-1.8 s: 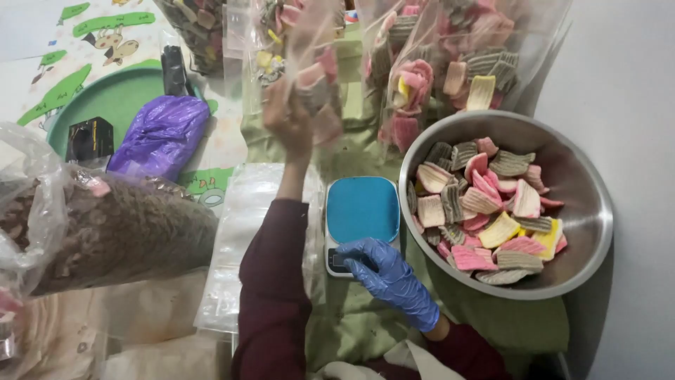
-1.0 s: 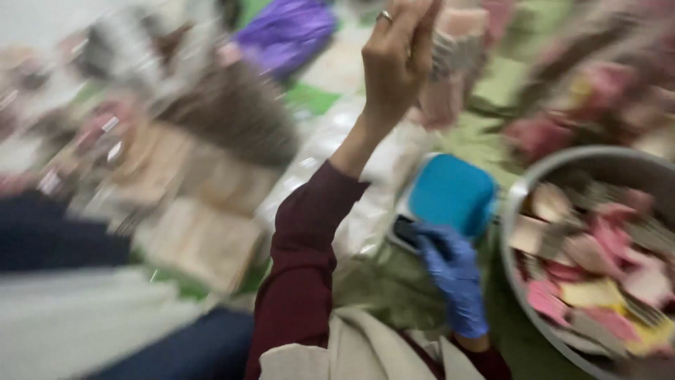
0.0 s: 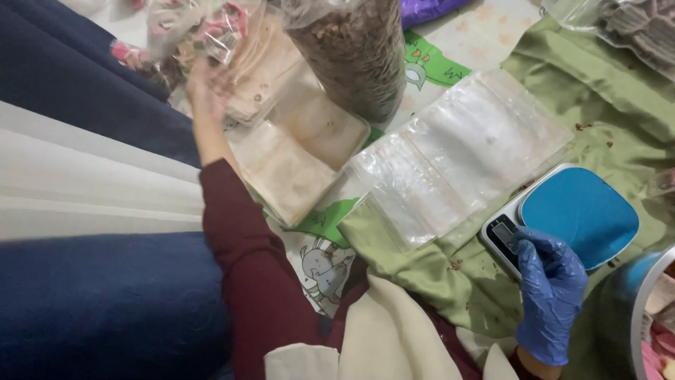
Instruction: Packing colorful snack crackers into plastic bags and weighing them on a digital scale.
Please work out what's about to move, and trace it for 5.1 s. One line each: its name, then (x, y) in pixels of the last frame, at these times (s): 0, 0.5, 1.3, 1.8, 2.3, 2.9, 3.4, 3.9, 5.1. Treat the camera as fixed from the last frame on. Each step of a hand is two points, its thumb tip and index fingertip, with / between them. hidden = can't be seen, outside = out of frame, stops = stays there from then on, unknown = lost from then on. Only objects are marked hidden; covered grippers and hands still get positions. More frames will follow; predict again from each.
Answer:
clear plastic zip pouch: (469, 148) (469, 148) (469, 148) (469, 148) (466, 144) (467, 60) (494, 176) (543, 191) (544, 180)
left hand: (203, 57)/(212, 56) (343, 154)/(336, 130) (394, 152)/(392, 116) (391, 163)/(373, 131) (398, 137)/(383, 97) (417, 128)/(423, 100) (545, 258)/(563, 215) (591, 264)/(610, 224) (534, 233)/(617, 198)
right hand: (525, 244)/(525, 233) (505, 236)/(503, 224) (517, 237)/(514, 228) (435, 229)/(446, 198) (432, 225)/(443, 190) (434, 225)/(453, 190) (508, 232)/(502, 213) (538, 235)/(540, 205) (553, 238)/(563, 220)

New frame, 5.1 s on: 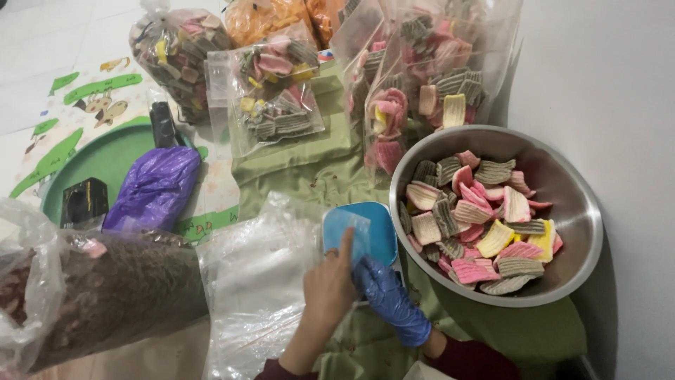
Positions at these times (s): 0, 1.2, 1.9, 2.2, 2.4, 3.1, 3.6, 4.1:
clear plastic zip pouch: (311, 253) (339, 253) (333, 281) (348, 296) (336, 293) (341, 270) (339, 251) (344, 247)
left hand: (343, 285)/(348, 226) (396, 303)/(422, 283) (370, 327)/(364, 252) (348, 334)/(343, 243) (342, 304)/(345, 271) (331, 279)/(337, 252) (318, 254)/(315, 223) (328, 249)/(322, 215)
right hand: (364, 270)/(356, 254) (386, 307)/(368, 303) (391, 282)/(377, 292) (404, 291)/(394, 301) (381, 280)/(358, 284) (449, 235)/(415, 194) (441, 229)/(427, 193) (448, 216)/(432, 175)

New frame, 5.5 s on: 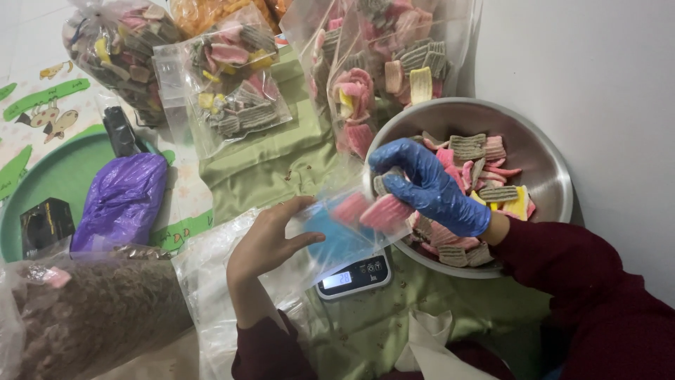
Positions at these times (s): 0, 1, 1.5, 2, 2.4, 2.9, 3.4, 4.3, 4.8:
pink ridged cracker: (386, 212) (388, 195) (384, 198) (337, 226) (338, 226) (336, 235) stops
small bunch of gray and pink crackers: hidden hidden (403, 175) (409, 159) (395, 170) (339, 214) (338, 216) (332, 215) (330, 219)
handful of pink, white-edged and gray crackers: hidden hidden hidden hidden hidden hidden (403, 197) (428, 152) (412, 164)
right hand: (385, 176)/(377, 154) (405, 217)/(385, 168) (400, 196)/(388, 177) (418, 172)/(413, 124) (376, 181)/(378, 142) (411, 232)/(390, 178) (406, 214)/(388, 188) (389, 172)/(396, 153) (384, 180)/(380, 160)

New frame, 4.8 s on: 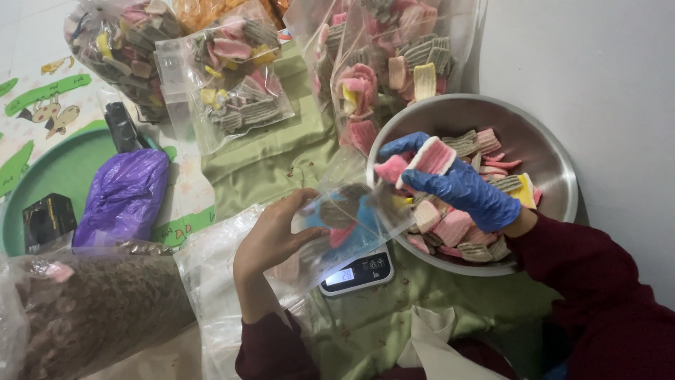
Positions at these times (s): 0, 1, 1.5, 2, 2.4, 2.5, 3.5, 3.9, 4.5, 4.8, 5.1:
clear plastic zip pouch: (340, 222) (339, 221) (343, 220) (346, 220) (346, 220) (346, 220) (345, 222) (344, 222) (345, 222) (347, 225) (355, 229)
handful of pink, white-edged and gray crackers: (420, 160) (360, 207) (362, 207) (366, 207) (365, 208) (365, 208) (364, 210) (364, 209) (355, 209) (353, 223) (357, 239)
handful of pink and gray ridged crackers: hidden hidden hidden (411, 193) (412, 197) (412, 196) (423, 155) (435, 133) (396, 180) (385, 191) (378, 197)
left hand: (328, 232)/(318, 192) (325, 231)/(319, 189) (325, 231)/(322, 194) (332, 234)/(323, 194) (332, 234)/(323, 196) (331, 234)/(322, 195) (330, 235)/(321, 195) (330, 233)/(322, 195) (328, 233)/(321, 196) (336, 232)/(328, 195) (345, 230)/(336, 191)
right hand: (390, 176)/(387, 156) (387, 203)/(364, 169) (423, 217)/(400, 176) (415, 218)/(395, 186) (426, 226)/(402, 187) (427, 226)/(404, 188) (420, 183)/(406, 151) (416, 153)/(425, 109) (400, 208)/(388, 165) (396, 199)/(375, 181) (375, 173)/(381, 151)

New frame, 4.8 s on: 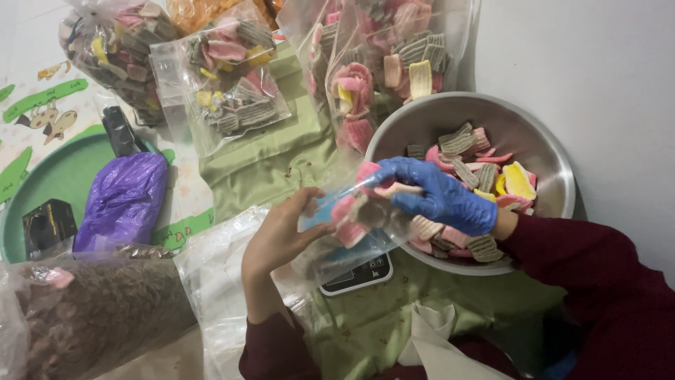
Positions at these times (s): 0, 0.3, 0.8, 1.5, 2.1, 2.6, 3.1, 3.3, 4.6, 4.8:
clear plastic zip pouch: (344, 224) (351, 228) (354, 229) (338, 227) (274, 167) (323, 164) (345, 156) (345, 156) (360, 199) (358, 196)
handful of pink, white-edged and gray crackers: (349, 222) (353, 238) (347, 244) (335, 239) (295, 215) (318, 206) (329, 194) (329, 203) (318, 233) (314, 234)
handful of pink and gray ridged crackers: (380, 190) (373, 196) (375, 208) (361, 212) (288, 164) (331, 173) (334, 167) (339, 167) (352, 210) (350, 209)
left hand: (333, 231)/(323, 195) (341, 229)/(331, 191) (350, 228)/(334, 183) (325, 194)/(322, 171) (211, 176)/(212, 171) (262, 165)/(253, 156) (349, 210)/(313, 144) (328, 185)/(322, 151) (331, 217)/(335, 201) (329, 217)/(332, 204)
right hand: (391, 197)/(370, 180) (370, 171)/(376, 150) (374, 169)/(364, 154) (367, 203)/(364, 197) (359, 196)/(363, 137) (366, 177)/(362, 180) (365, 180)/(359, 166) (354, 205)/(341, 169) (423, 197)/(419, 161) (422, 186)/(415, 153)

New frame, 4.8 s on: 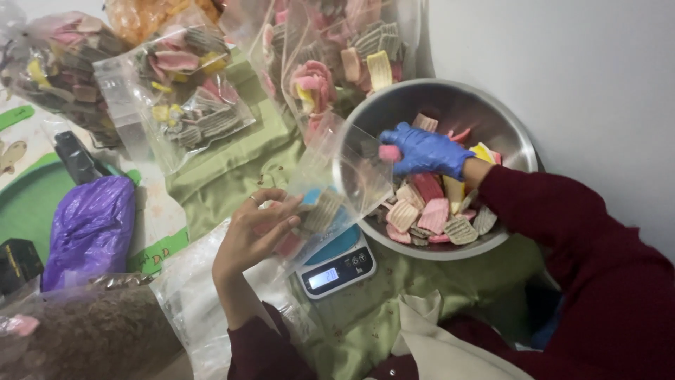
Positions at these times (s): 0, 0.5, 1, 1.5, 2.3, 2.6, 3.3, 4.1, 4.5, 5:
handful of pink and gray ridged crackers: (321, 210) (319, 212) (319, 214) (311, 222) (309, 219) (310, 220) (305, 216) stops
bright pink cracker bunch: (390, 153) (405, 117) (372, 139) (335, 205) (334, 205) (335, 206) (333, 204) stops
pale pink and gray cracker bunch: hidden hidden hidden hidden (382, 133) (388, 122) (334, 182) (332, 176) stops
left hand: (300, 221)/(303, 207) (294, 220)/(301, 200) (297, 221)/(300, 201) (299, 218)/(300, 209) (299, 218)/(300, 213) (295, 219)/(300, 198) (292, 212)/(297, 189) stops
right hand: (393, 177)/(382, 144) (414, 150)/(390, 86) (373, 164)/(358, 114) (378, 126)/(374, 117) (381, 150)/(381, 128) (385, 140)/(375, 112) (344, 147)/(323, 137) (401, 160)/(392, 139) (370, 220)/(378, 202) (376, 212)/(369, 180)

